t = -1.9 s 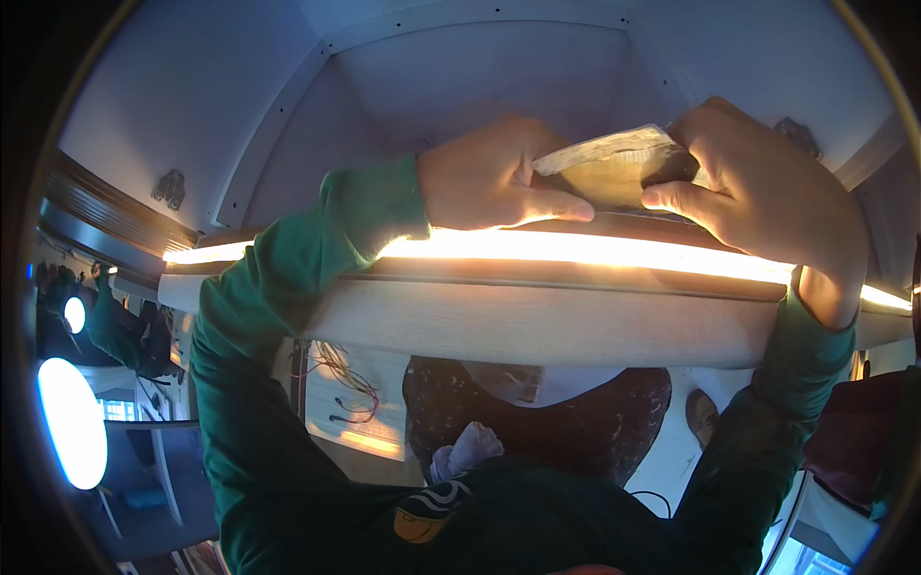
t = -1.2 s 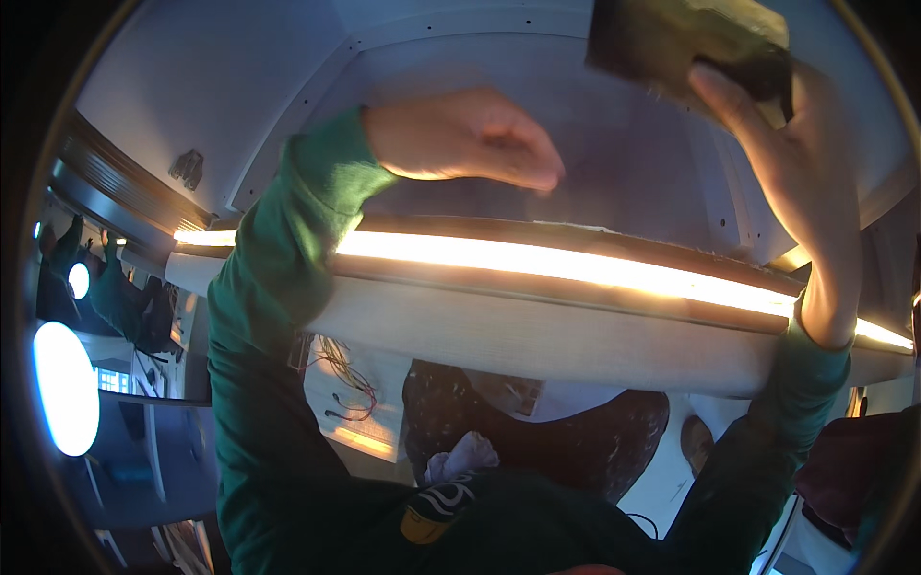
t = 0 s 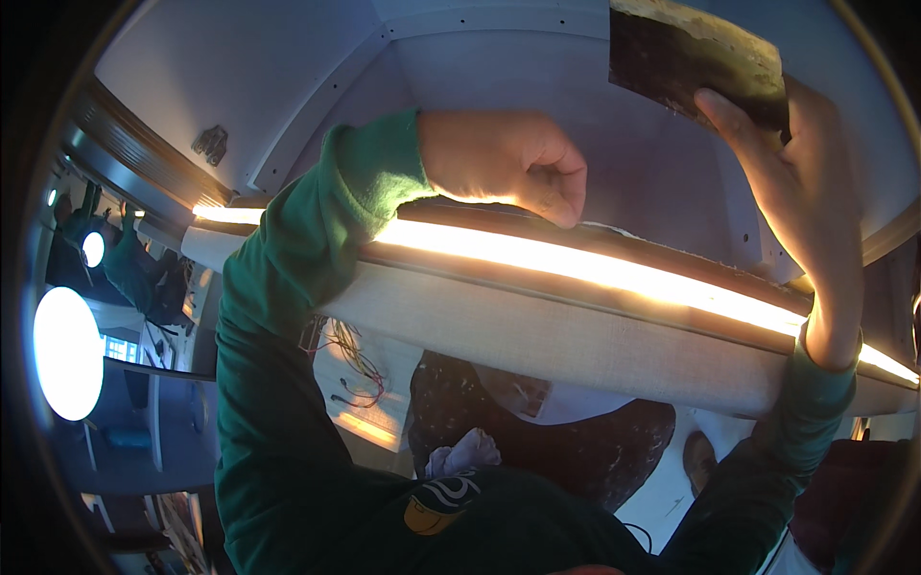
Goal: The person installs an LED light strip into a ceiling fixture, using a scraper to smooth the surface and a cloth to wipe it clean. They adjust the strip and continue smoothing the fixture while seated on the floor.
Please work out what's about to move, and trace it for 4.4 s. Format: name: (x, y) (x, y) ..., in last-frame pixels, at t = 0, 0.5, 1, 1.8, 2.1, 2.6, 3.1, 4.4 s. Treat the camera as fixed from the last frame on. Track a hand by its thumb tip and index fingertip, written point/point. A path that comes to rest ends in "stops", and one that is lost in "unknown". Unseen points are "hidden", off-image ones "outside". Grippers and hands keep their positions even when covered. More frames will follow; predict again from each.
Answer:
flat metal scraper: (696, 65) (702, 65) (696, 46) (717, 144) (686, 171) (678, 189) (677, 196) (675, 177)
thin white sealant strand: (607, 226) (611, 205) hidden hidden hidden hidden hidden hidden
left hand: (571, 225)/(562, 222) (579, 171)/(572, 177) (620, 234)/(626, 234) (641, 219)/(644, 218) (620, 169)/(641, 159) (617, 215)/(612, 214) (628, 226)/(617, 233) (617, 205)/(573, 213)
right hand: (705, 99)/(716, 94) (706, 89)/(719, 87) (708, 80)/(710, 82) (734, 179)/(756, 128) (709, 207)/(723, 163) (694, 235)/(718, 192) (703, 239)/(723, 195) (701, 219)/(711, 158)

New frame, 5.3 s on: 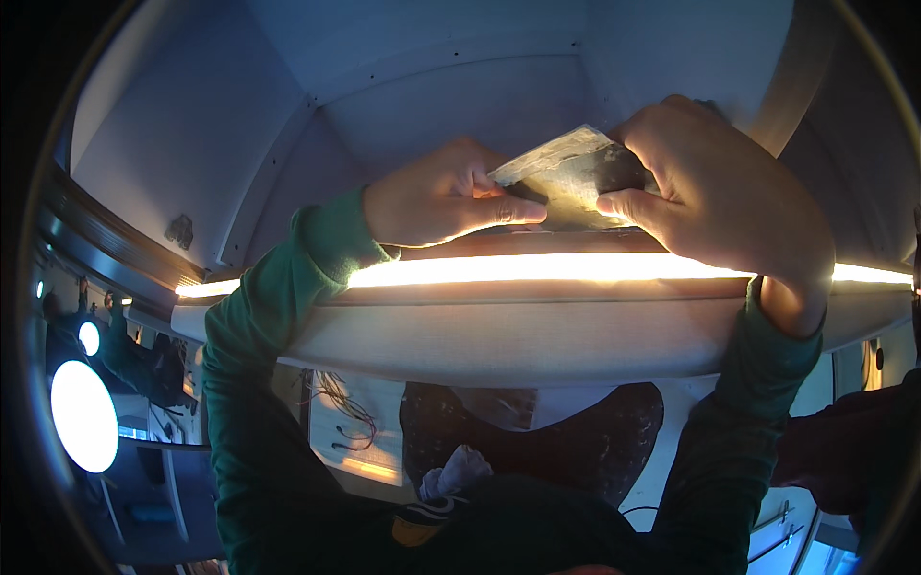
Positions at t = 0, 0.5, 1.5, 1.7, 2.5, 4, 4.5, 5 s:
flat metal scraper: (573, 180) (586, 181) (601, 189) (619, 192) (777, 422) (643, 442) stops
thin white sealant strand: hidden hidden hidden hidden (577, 218) (573, 199) (590, 216) (573, 193)
left hand: (540, 213)/(536, 222) (557, 213)/(542, 227) (588, 234)/(543, 247) (617, 229)/(583, 241) (640, 227)/(635, 225) (615, 149)/(607, 160) (584, 216)/(579, 220) (562, 187)/(551, 194)
right hand: (612, 197)/(628, 162) (626, 198)/(655, 175) (632, 190)/(634, 151) (640, 196)/(640, 160) (788, 440)/(810, 410) (655, 443)/(658, 431) stops

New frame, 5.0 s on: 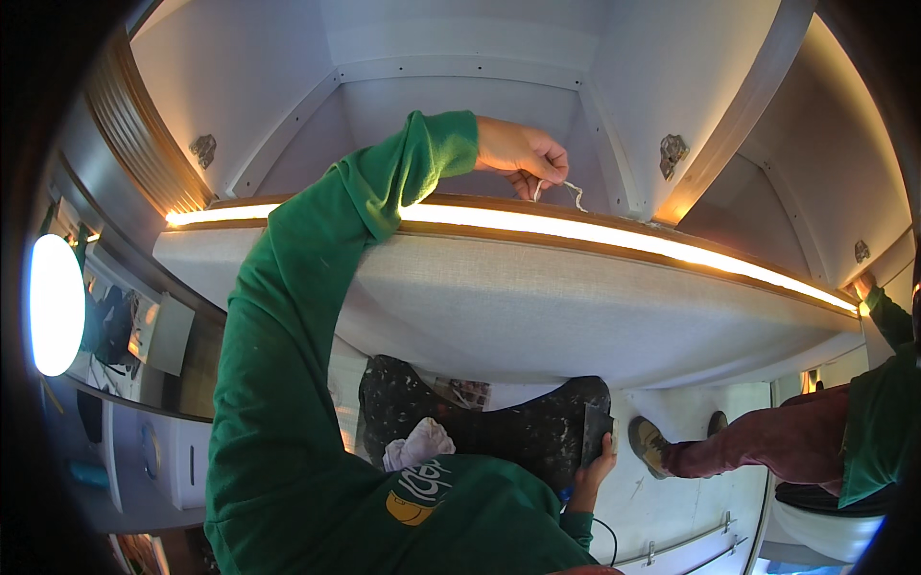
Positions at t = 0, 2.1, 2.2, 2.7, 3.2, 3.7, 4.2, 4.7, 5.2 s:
flat metal scraper: (597, 434) (789, 286) (770, 254) (659, 185) (639, 183) (643, 189) (641, 197) (647, 185) (691, 426)
left hand: (564, 182)/(553, 186) (624, 229)/(603, 225) (625, 228)/(607, 225) (594, 210)/(606, 198) (609, 204)/(607, 202) (617, 209)/(604, 208) (631, 220)/(591, 221) (626, 207)/(610, 207) (636, 212)/(625, 215)
right hand: (608, 434)/(609, 426) (790, 311)/(813, 275) (778, 269)/(798, 236) (672, 186)/(681, 177) (649, 182)/(664, 170) (652, 188)/(666, 178) (665, 202)/(670, 195) (666, 181)/(665, 171) (702, 430)/(714, 409)

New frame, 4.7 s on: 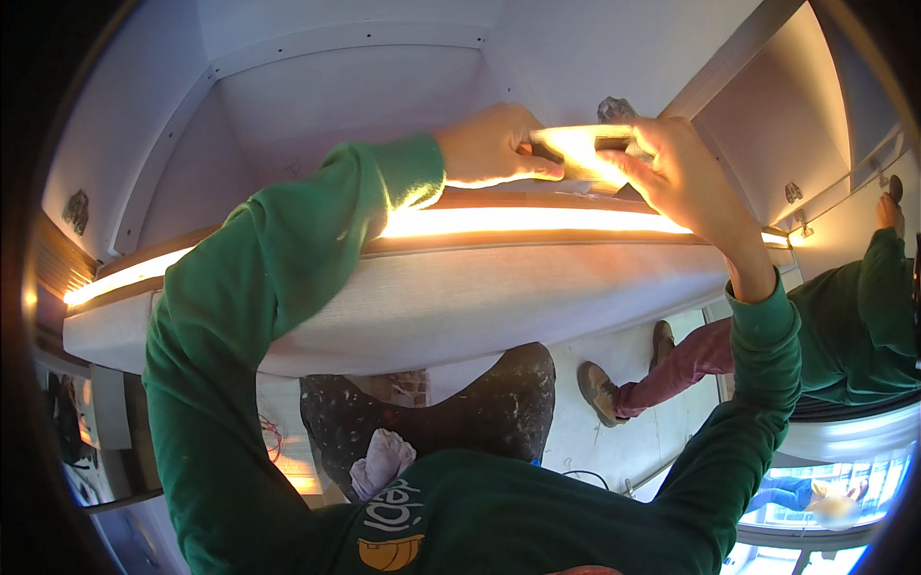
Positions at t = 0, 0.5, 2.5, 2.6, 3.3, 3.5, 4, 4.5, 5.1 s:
flat metal scraper: (584, 154) (652, 387) (536, 413) stops
left hand: (561, 180)/(539, 180) (570, 183)/(554, 184) (580, 194)/(570, 192) (616, 240)/(613, 240) (555, 187)/(540, 186) (548, 189)/(533, 187) (546, 182)/(526, 187) (522, 169)/(503, 177) (590, 197)/(577, 190)
right hand: (611, 151)/(607, 138) (665, 390)/(671, 367) (544, 416)/(536, 401) stops

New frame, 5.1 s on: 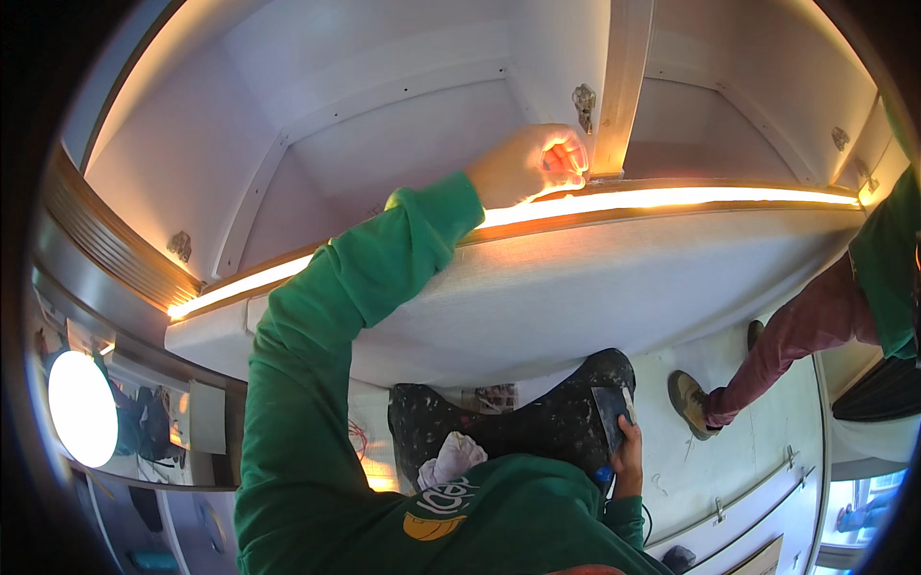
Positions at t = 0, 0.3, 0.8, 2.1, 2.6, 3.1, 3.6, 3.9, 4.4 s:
flat metal scraper: (613, 414) (612, 414) (610, 412) (617, 415) (617, 411) (616, 407) (667, 409) (777, 344) (506, 140)
left hand: (591, 183)/(579, 180) (578, 180)/(571, 179) (580, 180)/(571, 183) (545, 202)/(551, 203) (536, 195)/(533, 204) (546, 207)/(548, 205) (489, 200)/(475, 204) (458, 211)/(449, 209) (472, 170)/(495, 145)
right hand: (621, 418)/(615, 404) (620, 417)/(614, 403) (619, 416)/(613, 403) (626, 418)/(617, 405) (616, 445)/(621, 429) (629, 413)/(615, 405) (670, 421)/(665, 413) (765, 363)/(784, 325) (514, 144)/(537, 139)

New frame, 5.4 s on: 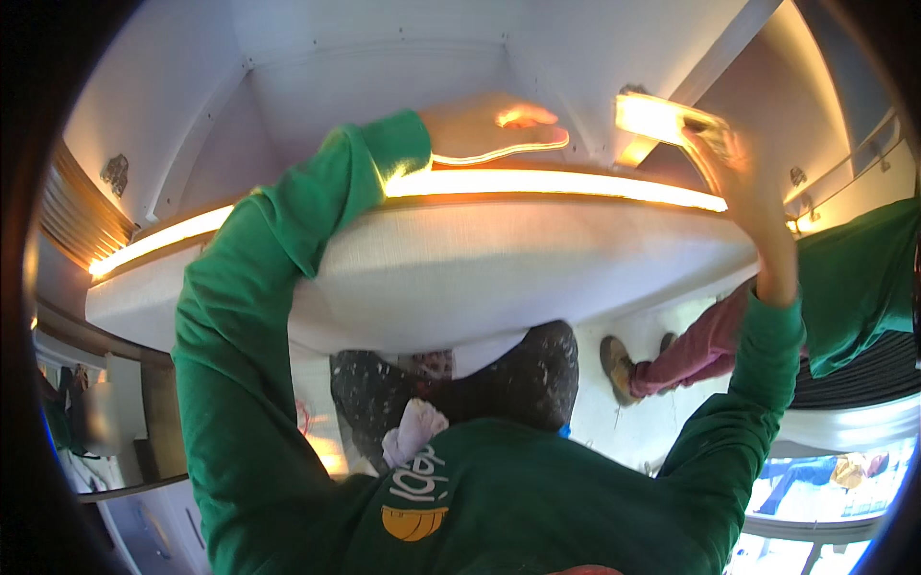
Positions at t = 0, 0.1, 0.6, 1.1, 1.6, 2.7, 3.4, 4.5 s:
flat metal scraper: (666, 121) (752, 199) (568, 464) (532, 459) (526, 466) hidden hidden hidden
crumpled white cloth: (414, 431) (414, 431) (414, 431) (414, 431) (414, 431) (369, 438) (395, 87) (576, 170)
left hand: (556, 146)/(545, 134) (545, 159)/(536, 144) (565, 162)/(560, 150) (495, 121)/(485, 121) (432, 143)/(415, 142) (365, 446)/(350, 427) (386, 101)/(406, 56) (581, 167)/(569, 170)
right hand: (690, 148)/(691, 121) (761, 230)/(764, 207) (563, 471)/(567, 464) (533, 465)/(534, 462) (536, 471)/(542, 475) (585, 300)/(579, 285) (601, 236)/(595, 225) (497, 344)/(489, 328)

